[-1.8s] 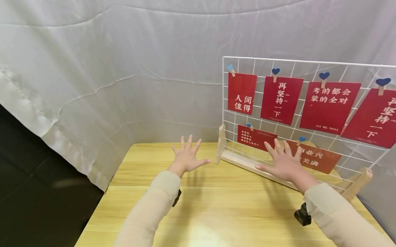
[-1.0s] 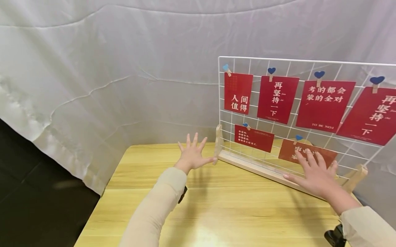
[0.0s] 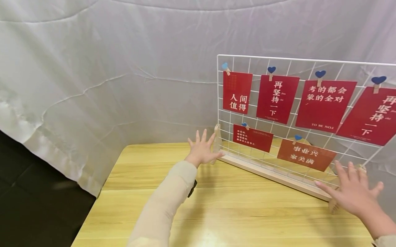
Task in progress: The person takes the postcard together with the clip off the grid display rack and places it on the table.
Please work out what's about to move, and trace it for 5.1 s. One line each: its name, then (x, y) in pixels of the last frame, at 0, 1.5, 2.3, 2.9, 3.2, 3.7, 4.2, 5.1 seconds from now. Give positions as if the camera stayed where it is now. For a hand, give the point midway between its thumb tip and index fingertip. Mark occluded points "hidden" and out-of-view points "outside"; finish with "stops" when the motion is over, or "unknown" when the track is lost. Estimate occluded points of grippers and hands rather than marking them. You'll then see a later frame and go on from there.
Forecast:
left hand: (221, 142) (225, 130) (225, 128) (226, 128) (226, 130) (225, 131) stops
right hand: (328, 172) (353, 172) (349, 168) (345, 168) (351, 167) stops

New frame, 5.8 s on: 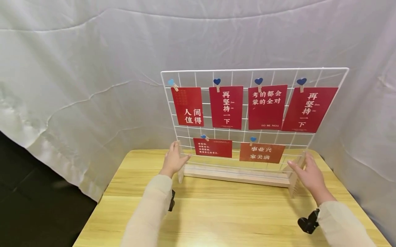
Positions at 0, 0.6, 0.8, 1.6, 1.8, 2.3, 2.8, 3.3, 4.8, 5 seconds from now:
left hand: (185, 147) (184, 148) (184, 148) (184, 147) (184, 146) (180, 142) (178, 132) (174, 118) (171, 84) (172, 81)
right hand: (300, 156) (299, 155) (299, 155) (299, 156) (299, 157) (286, 157) (261, 152) (239, 146) (206, 119) (204, 118)

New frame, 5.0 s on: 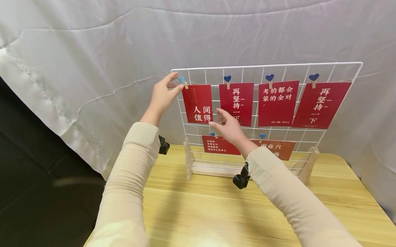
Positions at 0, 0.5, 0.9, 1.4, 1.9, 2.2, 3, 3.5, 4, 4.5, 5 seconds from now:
red postcard reading 人间值得: (198, 104) (198, 104) (197, 105) (197, 106) (196, 107) (196, 111) (202, 121) (210, 131) (216, 143) (223, 154) (234, 165)
wooden clip with light blue heart: (183, 82) (183, 81) (183, 81) (184, 82) (184, 82) (183, 82) (180, 91) (180, 103) (182, 120) (186, 139) (186, 155)
left hand: (182, 79) (184, 79) (184, 79) (183, 80) (183, 80) (181, 79) (178, 89) (178, 100) (181, 119) (185, 136) (186, 153)

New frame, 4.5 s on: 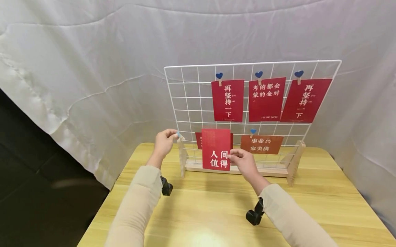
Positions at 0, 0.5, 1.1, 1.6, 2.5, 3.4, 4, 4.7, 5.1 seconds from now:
red postcard reading 人间值得: (216, 150) (226, 160) (239, 174) (253, 183) (275, 193) (282, 198) (283, 201) stops
wooden clip with light blue heart: (180, 136) (180, 151) (181, 166) (177, 175) (179, 183) (182, 185) (182, 188) stops
left hand: (179, 133) (180, 150) (180, 165) (177, 174) (179, 182) (181, 184) stops
right hand: (229, 153) (240, 165) (252, 179) (267, 188) (288, 199) (295, 197) (298, 202) stops

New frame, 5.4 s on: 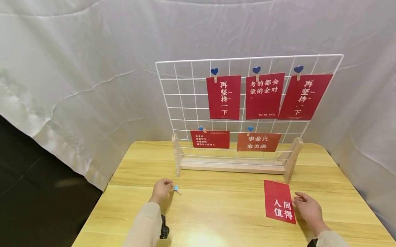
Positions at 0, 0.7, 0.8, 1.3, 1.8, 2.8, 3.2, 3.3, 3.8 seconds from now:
left hand: (174, 183) (176, 167) (177, 165) (183, 151) (191, 139) (202, 110) (206, 95) (207, 91) (213, 76)
right hand: (295, 196) (285, 179) (283, 177) (271, 164) (262, 149) (251, 125) (247, 117) (246, 116) (243, 110)

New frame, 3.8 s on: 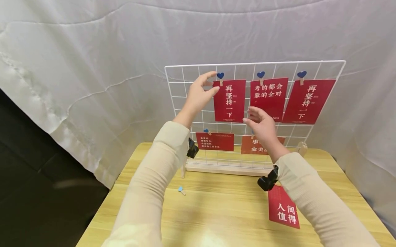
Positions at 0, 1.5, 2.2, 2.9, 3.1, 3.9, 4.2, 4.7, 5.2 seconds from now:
crimson postcard reading 再坚持一下: (230, 101) (229, 102) (230, 102) (231, 107) (232, 111) (235, 121) (239, 128) (243, 143) (245, 158)
wooden clip with dark blue heart: (221, 78) (221, 76) (221, 80) (218, 77) (212, 83) (207, 105) (205, 114) (202, 130) (198, 145)
left hand: (219, 80) (224, 73) (222, 74) (217, 73) (212, 77) (208, 99) (205, 108) (202, 124) (199, 141)
right hand: (247, 113) (243, 105) (244, 105) (246, 110) (246, 113) (249, 124) (252, 130) (257, 145) (259, 161)

